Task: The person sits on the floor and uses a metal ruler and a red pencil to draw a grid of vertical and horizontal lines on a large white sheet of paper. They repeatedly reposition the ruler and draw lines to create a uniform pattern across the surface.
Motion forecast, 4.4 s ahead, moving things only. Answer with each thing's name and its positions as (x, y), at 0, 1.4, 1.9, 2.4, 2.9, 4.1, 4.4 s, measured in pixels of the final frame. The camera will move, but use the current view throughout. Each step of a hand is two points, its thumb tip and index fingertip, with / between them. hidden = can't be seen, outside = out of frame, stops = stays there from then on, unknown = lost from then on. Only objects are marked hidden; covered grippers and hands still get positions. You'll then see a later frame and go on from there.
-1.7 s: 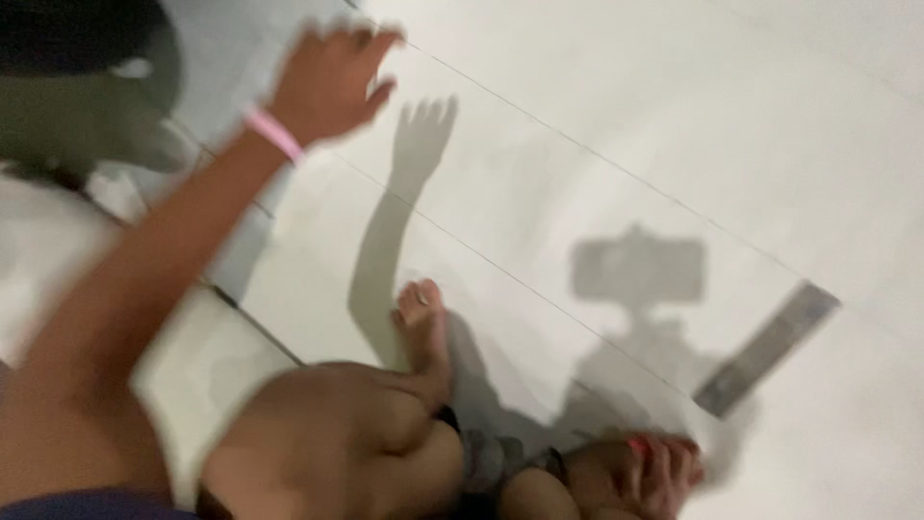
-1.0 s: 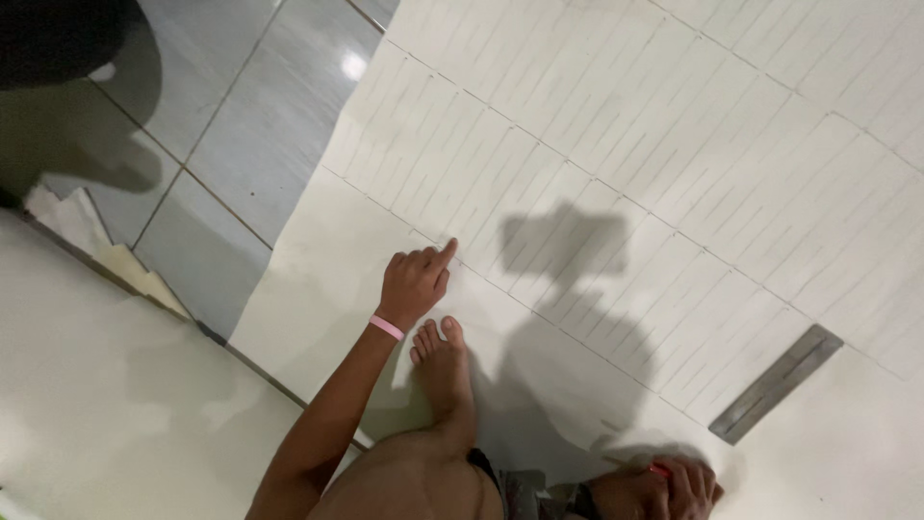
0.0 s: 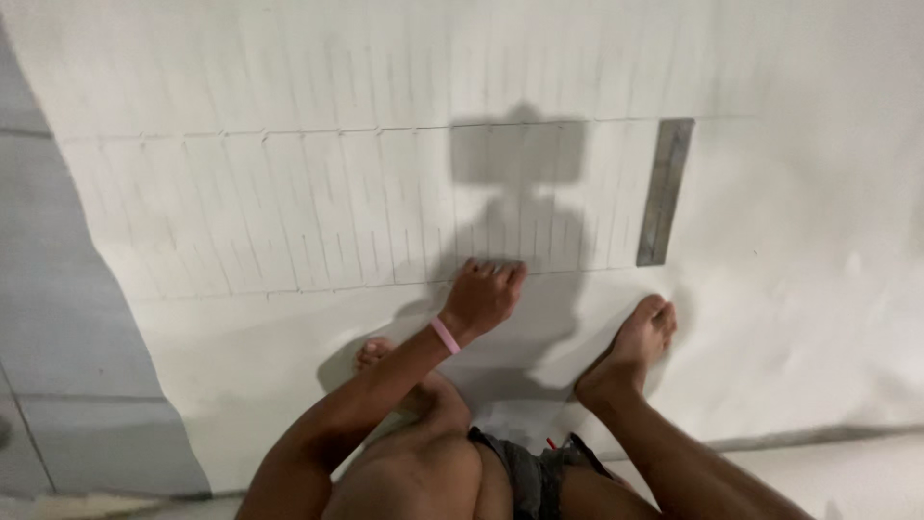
metal ruler: (666, 192) (666, 192) (424, 344) (394, 331) (413, 102) (491, 176) (492, 165)
red pencil: (550, 443) hidden (663, 380) hidden hidden (523, 228) (521, 221)
left hand: (520, 286)/(530, 262) (501, 324)/(517, 293) (432, 322)/(373, 306) (390, 297)/(366, 283) (483, 169)/(451, 127) (475, 211)/(462, 142) (468, 237)/(477, 139)
right hand: (648, 311)/(643, 310) (725, 217)/(721, 212) (566, 314)/(567, 314) (471, 331)/(473, 330) (527, 341)/(534, 340) (497, 269)/(513, 207) (496, 259)/(510, 200)

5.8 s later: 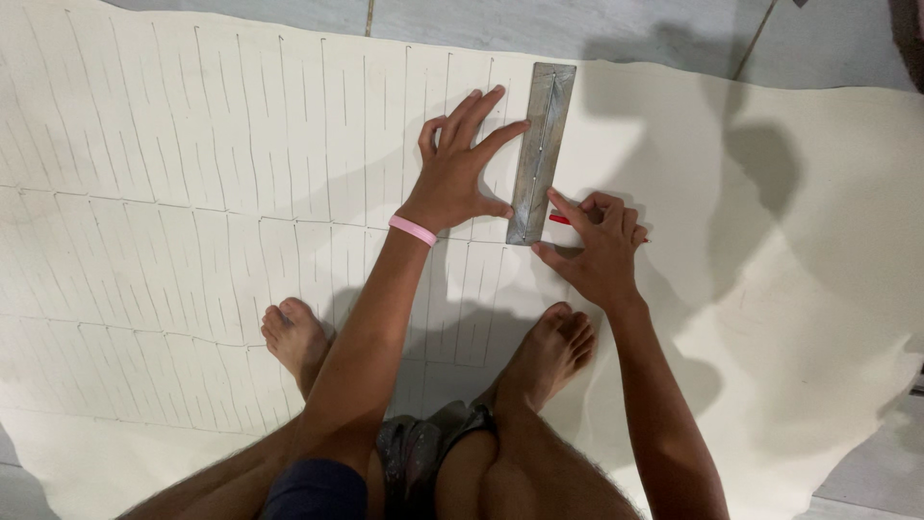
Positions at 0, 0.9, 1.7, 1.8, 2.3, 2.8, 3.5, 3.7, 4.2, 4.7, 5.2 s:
metal ruler: (541, 153) (525, 156) (524, 158) (522, 158) (524, 159) (525, 166) (555, 164) (553, 162) (552, 160) (526, 158) (532, 154)
red pencil: (563, 220) (645, 143) (550, 286) (524, 285) (579, 185) (580, 265) (579, 229) (578, 229) (576, 226) (640, 136) (611, 101)
left hand: (514, 232)/(529, 128) (497, 217)/(525, 123) (496, 221)/(533, 115) (495, 222)/(533, 116) (499, 228)/(524, 102) (506, 241)/(515, 123) (525, 236)/(541, 128) (525, 236)/(540, 128) (525, 233)/(540, 124) (507, 230)/(511, 136) (508, 224)/(540, 112)
right hand: (535, 253)/(551, 200) (656, 135)/(643, 133) (549, 293)/(534, 266) (539, 293)/(517, 271) (578, 192)/(563, 166) (569, 262)/(559, 246) (548, 261)/(567, 206) (548, 260)/(566, 206) (548, 258)/(566, 206) (636, 132)/(619, 135) (613, 107)/(602, 90)

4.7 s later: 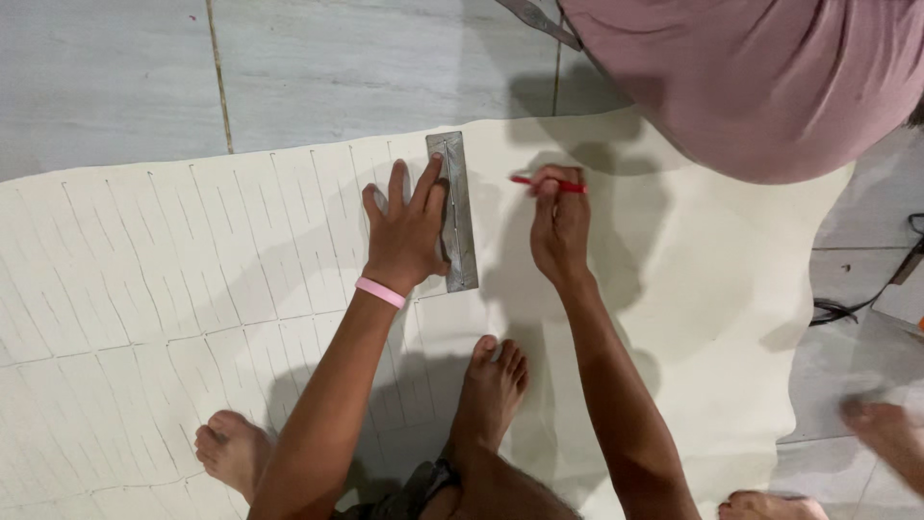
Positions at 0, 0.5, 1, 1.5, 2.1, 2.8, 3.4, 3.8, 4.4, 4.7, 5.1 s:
metal ruler: (455, 211) (459, 207) (463, 207) (456, 208) (466, 208) (503, 208) (502, 206) (496, 211) stops
red pencil: (550, 183) (518, 157) (506, 319) (521, 284) (523, 296) (532, 265) (532, 264) (610, 205) (533, 293) (510, 331) (551, 277)
left hand: (447, 278)/(438, 193) (447, 272)/(460, 170) (443, 272)/(460, 173) (443, 274)/(451, 166) (454, 281)/(453, 176) (484, 276)/(482, 180) (484, 274)/(484, 179) (477, 273)/(487, 192) (474, 269)/(493, 181) (471, 272)/(490, 181) (473, 277)/(487, 177)
right hand: (545, 181)/(533, 184) (520, 162)/(509, 148) (501, 323)/(485, 301) (517, 281)/(501, 266) (521, 297)/(503, 282) (509, 300)/(521, 245) (507, 300)/(520, 244) (607, 198)/(598, 186) (534, 289)/(520, 260) (516, 332)/(503, 313) (547, 270)/(534, 251)

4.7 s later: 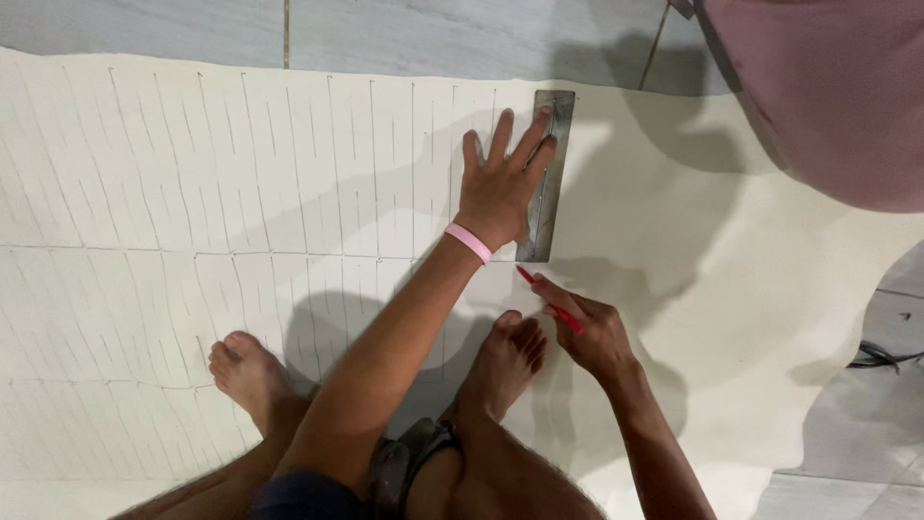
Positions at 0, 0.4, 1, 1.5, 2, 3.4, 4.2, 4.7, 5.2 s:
metal ruler: (546, 176) (548, 178) (555, 173) (578, 173) stops
red pencil: (552, 300) (602, 249) (629, 261) (606, 235) (604, 234) (664, 130) (625, 291) (631, 284) (585, 285)
left hand: (515, 238)/(550, 144) (518, 243)/(547, 140) (535, 243)/(548, 143) (553, 240)/(565, 134) (554, 238)/(565, 134) (550, 237)/(586, 141) (554, 240)/(589, 140) (551, 239)/(586, 140) (553, 244)/(571, 133)
right hand: (556, 303)/(547, 282) (597, 242)/(587, 221) (624, 258)/(614, 250) (578, 270)/(591, 217) (575, 268)/(590, 214) (667, 132)/(659, 111) (621, 287)/(614, 267) (632, 286)/(623, 266) (586, 283)/(578, 263)

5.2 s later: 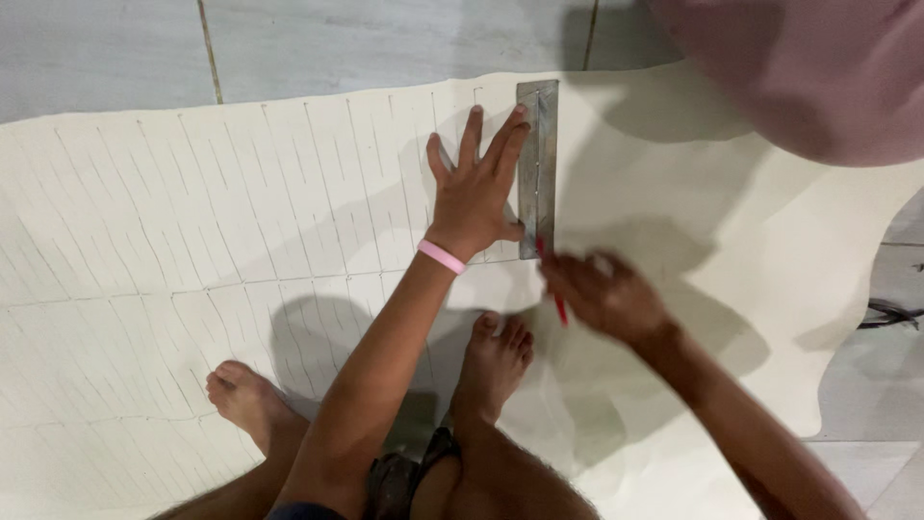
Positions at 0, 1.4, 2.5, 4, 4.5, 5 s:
metal ruler: (537, 170) (577, 160) (564, 159) (567, 166) (560, 171) (555, 183)
red pencil: (553, 283) (609, 218) (654, 116) (599, 152) (678, 311) (596, 430)
left hand: (520, 243)/(525, 130) (558, 230)/(559, 126) (531, 192)/(570, 120) (548, 237)/(558, 117) (571, 240)/(582, 163) (576, 280)/(573, 200)
right hand: (555, 281)/(544, 262) (582, 257)/(598, 194) (662, 131)/(651, 112) (597, 171)/(592, 145) (661, 312)/(666, 299) (563, 433)/(618, 424)

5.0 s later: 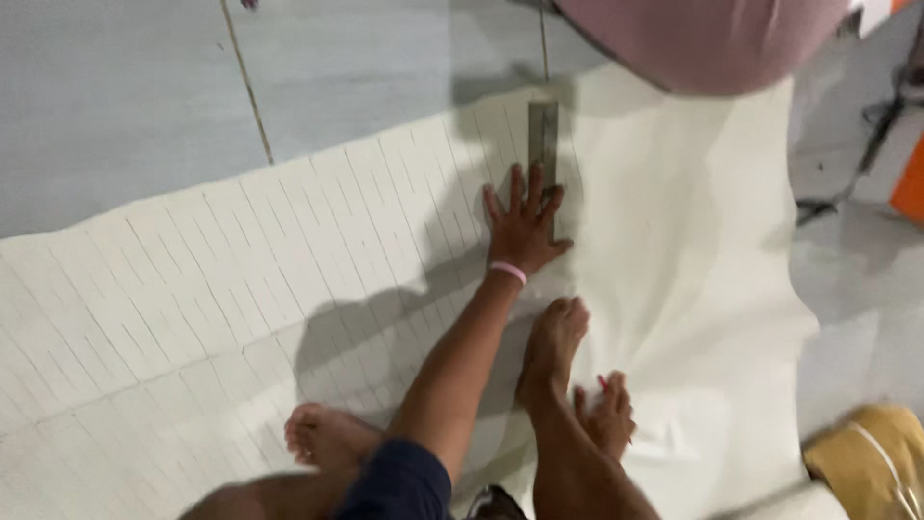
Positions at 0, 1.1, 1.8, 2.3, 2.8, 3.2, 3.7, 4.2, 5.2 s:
metal ruler: (543, 170) (469, 195) (466, 198) (477, 240) (462, 200) (464, 193) (463, 187) stops
red pencil: (603, 384) (717, 312) (690, 352) (557, 236) (569, 267) (493, 231) (490, 237) (490, 233) (497, 225)
large white lined sheet: (419, 325) (382, 315) (359, 333) (360, 318) stops
left hand: (570, 245)/(559, 182) (487, 235)/(453, 204) (482, 242)/(456, 209) (491, 285)/(470, 256) (477, 243)/(451, 214) (461, 227)/(437, 191) (447, 239)/(441, 169) (451, 242)/(441, 166) (451, 253)/(441, 167)
right hand: (576, 393)/(620, 375) (690, 301)/(715, 310) (659, 351)/(698, 340) (536, 284)/(555, 240) (548, 280)/(566, 253) (474, 273)/(486, 205) (475, 264)/(479, 215) (474, 263)/(474, 214) (482, 246)/(490, 203)

